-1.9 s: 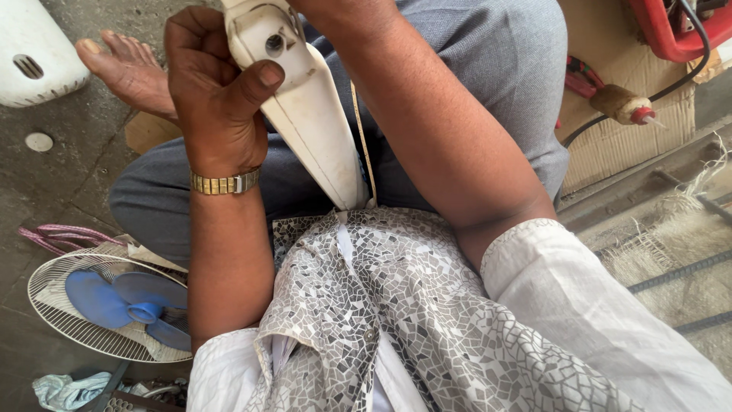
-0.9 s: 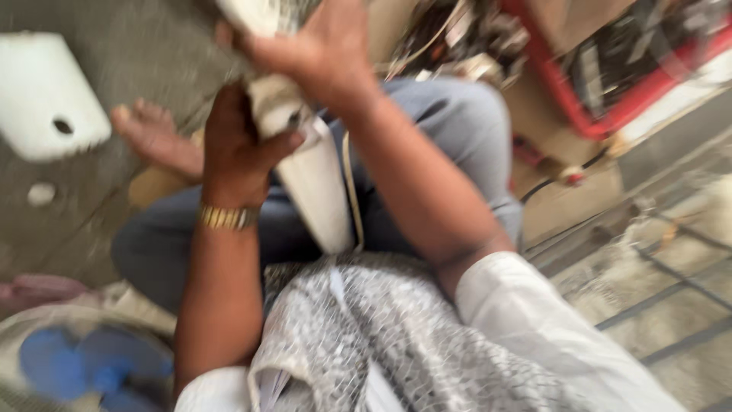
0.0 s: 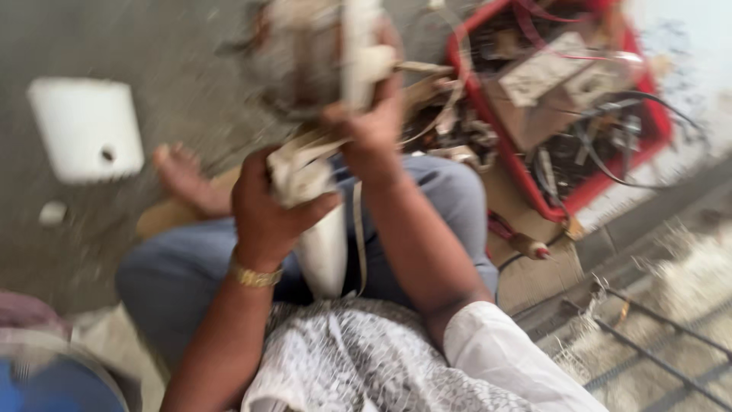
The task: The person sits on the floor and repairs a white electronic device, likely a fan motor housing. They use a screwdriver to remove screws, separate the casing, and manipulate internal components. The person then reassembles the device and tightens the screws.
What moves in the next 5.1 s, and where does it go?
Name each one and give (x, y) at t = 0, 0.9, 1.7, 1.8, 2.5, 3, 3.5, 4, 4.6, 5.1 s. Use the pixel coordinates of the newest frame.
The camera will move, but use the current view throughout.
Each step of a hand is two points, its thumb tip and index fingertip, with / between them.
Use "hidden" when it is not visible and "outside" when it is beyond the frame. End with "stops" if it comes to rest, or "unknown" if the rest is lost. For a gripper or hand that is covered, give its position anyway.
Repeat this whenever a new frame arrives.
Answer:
white fan housing with attached motor: (315, 166) (404, 173) (402, 183) (404, 185) (417, 318) (384, 407) (385, 355) (316, 289) (276, 249) (325, 270)
left hand: (331, 196)/(285, 153) (382, 222)/(361, 175) (413, 266)/(341, 211) (416, 263)/(351, 214) (395, 365)/(375, 348) outside outside/(325, 393) (365, 342)/(230, 304) (305, 339)/(219, 255) (354, 350)/(280, 285)
right hand: (336, 118)/(374, 49) (478, 94)/(398, 11) (458, 120)/(398, 50) (453, 121)/(395, 52) (519, 321)/(455, 229) outside/(402, 321) (461, 371)/(455, 268) (377, 284)/(400, 192) (211, 272)/(279, 202) (378, 288)/(454, 204)

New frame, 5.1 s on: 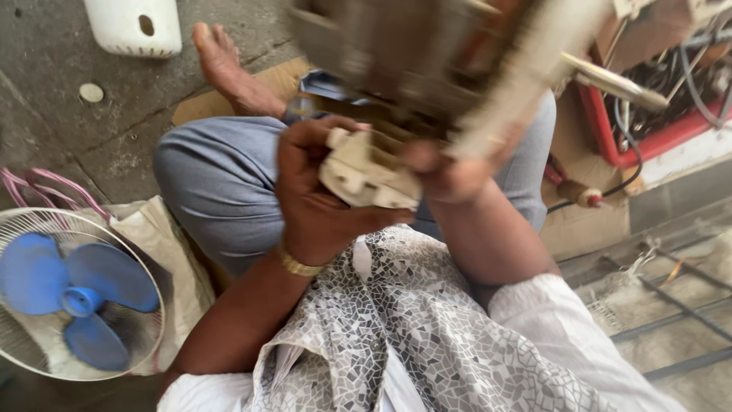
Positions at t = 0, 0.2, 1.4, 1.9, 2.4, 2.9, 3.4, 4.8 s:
white fan housing with attached motor: (383, 132) (454, 173) (318, 130) (332, 100) (360, 76) (382, 49) (362, 54) (354, 75)
left hand: (401, 223)/(334, 141) (433, 251)/(375, 162) (308, 122)/(281, 55) (317, 60)/(316, 41) (335, 29)/(352, 34) (352, 4)/(372, 13) (348, 9)/(371, 19) (346, 26)/(364, 47)
right hand: (437, 162)/(547, 66) (527, 201)/(602, 123) unknown

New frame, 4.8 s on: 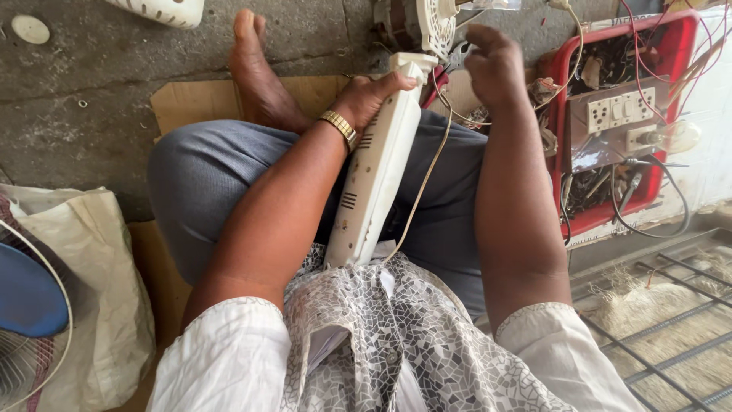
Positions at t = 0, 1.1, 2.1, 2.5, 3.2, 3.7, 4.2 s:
white fan housing with attached motor: (395, 126) (344, 92) (355, 88) (360, 86) (368, 116) (378, 127) (388, 125)
left hand: (409, 84)/(407, 102) (378, 47)/(357, 51) (405, 32)/(372, 48) (401, 36)/(375, 54) (394, 66)/(380, 79) (402, 76)/(390, 88) (409, 78)/(397, 91)
right hand: (472, 57)/(470, 30) (501, 33)/(518, 25) (279, 98)/(273, 89) (285, 99)/(280, 95) (435, 85)/(433, 80) (412, 71)/(420, 65) (420, 71)/(423, 67)

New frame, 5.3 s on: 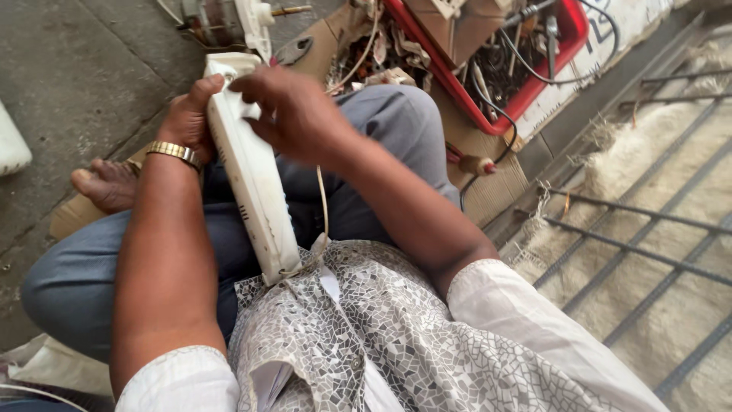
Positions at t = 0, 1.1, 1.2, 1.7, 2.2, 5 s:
white fan housing with attached motor: (240, 132) (246, 139) (242, 132) (180, 129) (170, 136) (246, 86)
left hand: (219, 74)/(238, 83) (217, 77)/(239, 88) (211, 78)/(234, 88) (153, 85)/(191, 103) (147, 83)/(181, 97) (226, 23)/(240, 41)
right hand: (256, 121)/(243, 97) (341, 223)/(343, 223) (403, 157)/(410, 155) (494, 113)/(500, 110) (382, 145)/(384, 131) outside

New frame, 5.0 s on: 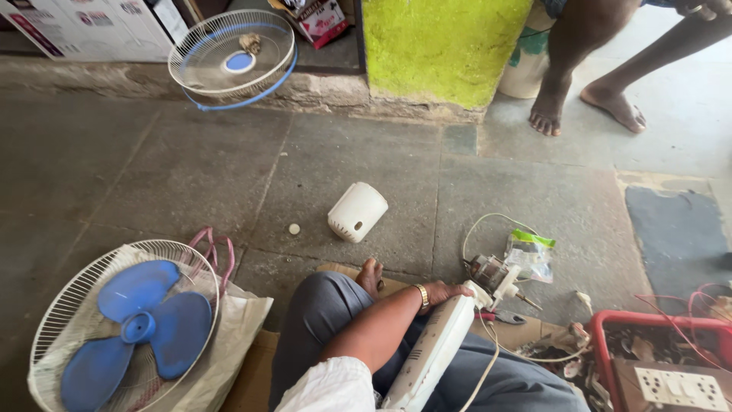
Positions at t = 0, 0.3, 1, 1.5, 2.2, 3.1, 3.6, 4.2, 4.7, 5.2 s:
white fan housing with attached motor: (452, 324) (452, 327) (453, 321) (450, 334) (445, 336) stops
long yellow-handled screwdriver-like tool: hidden hidden (644, 290) (570, 299) (559, 307) (534, 299) (530, 298) (525, 300) stops
left hand: (476, 293)/(470, 304) (479, 294)/(473, 305) (479, 292)/(473, 305) (469, 297)/(470, 312) (457, 310)/(456, 328) stops
right hand: (690, 354)/(700, 361) (696, 332)/(689, 332) (652, 287)/(649, 292) (582, 295)/(579, 297) (533, 294)/(536, 302) (508, 294)/(516, 296) (505, 292)/(513, 297) (510, 292)/(518, 299) stops

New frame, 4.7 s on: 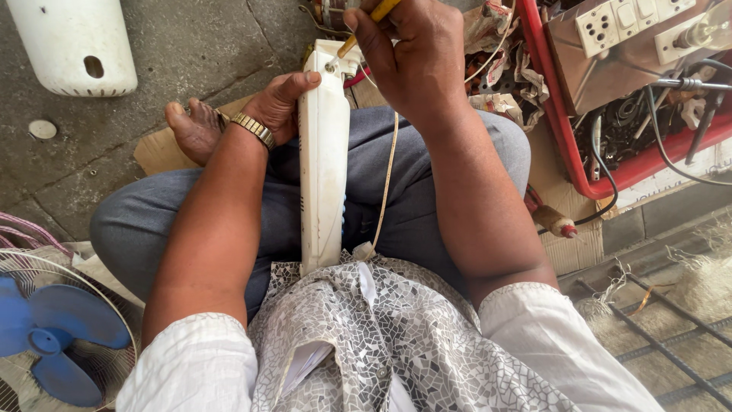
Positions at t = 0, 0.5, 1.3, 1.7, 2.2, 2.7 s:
long yellow-handled screwdriver-like tool: (377, 15) (380, 14) (370, 28) (333, 17) (315, 19) outside
left hand: (312, 76)/(335, 86) (312, 77)/(335, 86) (312, 77)/(331, 85) (313, 72)/(333, 82) (318, 65)/(329, 74) (325, 61)/(339, 77)
right hand: (348, 10)/(366, 17) (353, 10)/(367, 15) outside/(391, 8) (348, 35)/(345, 20) (334, 59)/(333, 36) outside

